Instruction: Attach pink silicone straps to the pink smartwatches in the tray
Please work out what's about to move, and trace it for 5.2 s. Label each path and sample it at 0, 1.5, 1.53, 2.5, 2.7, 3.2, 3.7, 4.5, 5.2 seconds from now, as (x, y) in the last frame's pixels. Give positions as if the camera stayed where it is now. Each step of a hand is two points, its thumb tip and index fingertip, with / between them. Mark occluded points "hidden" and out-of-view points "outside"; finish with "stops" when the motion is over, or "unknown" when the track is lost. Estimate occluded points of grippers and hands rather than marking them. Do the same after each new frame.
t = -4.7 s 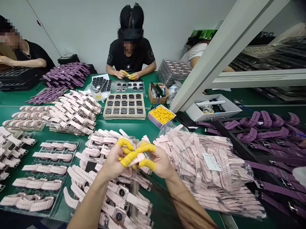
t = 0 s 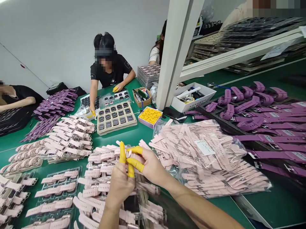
pink smartwatch with pink strap: (128, 159) (114, 162) (114, 162) (124, 164) (127, 166) (127, 161) (129, 164) stops
left hand: (128, 165)/(128, 150) (103, 155)/(109, 150) (105, 156)/(111, 150) (114, 165)/(112, 153) (115, 166)/(123, 161) (117, 163)/(120, 171) (122, 162)/(122, 169) (126, 164)/(126, 173) (127, 163)/(126, 170)
right hand: (127, 160)/(125, 154) (127, 169)/(122, 166) (127, 168)/(122, 165) (131, 166)/(127, 161) (131, 167)/(127, 160) (131, 169)/(128, 160) (132, 169)/(128, 160) (131, 172)/(130, 162) (129, 172)/(127, 164)

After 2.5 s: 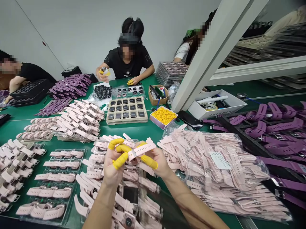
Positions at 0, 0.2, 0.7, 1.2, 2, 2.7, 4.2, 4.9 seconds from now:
pink smartwatch with pink strap: (135, 155) (137, 157) (138, 153) (139, 156) (141, 158) (141, 157) (140, 162) (141, 159)
left hand: (125, 153)/(124, 142) (127, 155)/(133, 152) (129, 152)/(128, 160) (133, 153)/(130, 159) (135, 156)/(133, 164) (136, 155)/(133, 161) (139, 157)/(130, 155) (134, 153)/(131, 150)
right hand: (142, 158)/(136, 152) (141, 160)/(137, 152) (140, 161)/(138, 152) (142, 161)/(138, 152) (140, 164)/(139, 154) (137, 163)/(136, 156) (142, 169)/(137, 160) (142, 165)/(139, 155)

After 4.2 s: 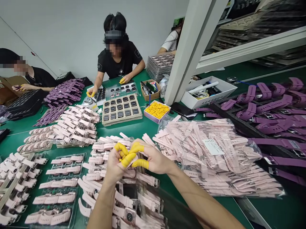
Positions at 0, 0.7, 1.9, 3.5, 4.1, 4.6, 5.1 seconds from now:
pink smartwatch with pink strap: (131, 160) (131, 157) (129, 195) (124, 197) stops
pink smartwatch with pink strap: hidden hidden (111, 194) (109, 178) (140, 156) (142, 158) (139, 156)
left hand: (132, 155)/(124, 154) (126, 152)/(125, 150) (99, 193)/(105, 192) (66, 173)/(74, 170) (137, 156)/(140, 144) (136, 155)/(138, 146) (134, 156)/(135, 143)
right hand: (133, 166)/(129, 158) (133, 162)/(131, 153) (135, 200)/(138, 199) unknown

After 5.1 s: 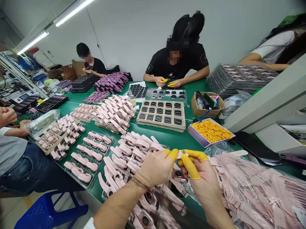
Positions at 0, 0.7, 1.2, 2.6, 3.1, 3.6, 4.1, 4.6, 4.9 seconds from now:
pink smartwatch with pink strap: (178, 167) (173, 162) (154, 151) (155, 151) (178, 159) (167, 157) (168, 157) (174, 163) (173, 160)
left hand: (170, 163)/(176, 151) (175, 165)/(182, 152) (148, 136)/(153, 137) (149, 137)/(156, 138) (174, 163)/(174, 140) (161, 150)/(159, 140) (164, 152)/(160, 159) (169, 157)/(166, 161) (167, 153)/(163, 159)
right hand: (181, 156)/(183, 153) (173, 161)/(171, 152) (162, 163)/(160, 154) (166, 165)/(162, 160) (186, 158)/(185, 156) (172, 163)/(169, 153) (172, 163)/(171, 154) (173, 168)/(169, 155) (175, 165)/(174, 154)

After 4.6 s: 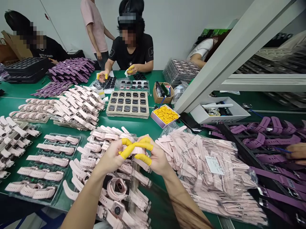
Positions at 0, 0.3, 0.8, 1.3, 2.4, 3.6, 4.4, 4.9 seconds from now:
pink smartwatch with pink strap: (137, 151) (137, 148) (137, 151) (135, 156) (138, 154) (119, 173) (99, 180) (101, 182)
left hand: (133, 147)/(132, 151) (132, 144)/(129, 150) (134, 146)/(132, 146) (136, 152)/(127, 148) (137, 151)/(128, 145) (113, 171)/(114, 166) (99, 177)/(106, 179) (94, 180)/(102, 176)
right hand: (137, 156)/(133, 146) (138, 153)/(138, 143) (140, 153)/(138, 145) (139, 161)/(134, 151) (138, 160)/(134, 150) (127, 177)/(122, 166) (126, 194)/(130, 199) (128, 193)/(131, 194)

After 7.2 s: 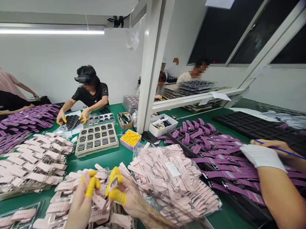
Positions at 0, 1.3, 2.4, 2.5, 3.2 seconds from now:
pink smartwatch with pink strap: (103, 196) (106, 191) (106, 190) (103, 191) (86, 193)
left hand: (93, 183)/(95, 176) (98, 198)/(105, 184) (105, 197)/(110, 194) (107, 196)/(110, 180) (64, 186)/(72, 180)
right hand: (106, 195)/(104, 192) (103, 188)/(104, 178) (102, 189)/(102, 182) (104, 189)/(102, 182) (101, 198)/(99, 187)

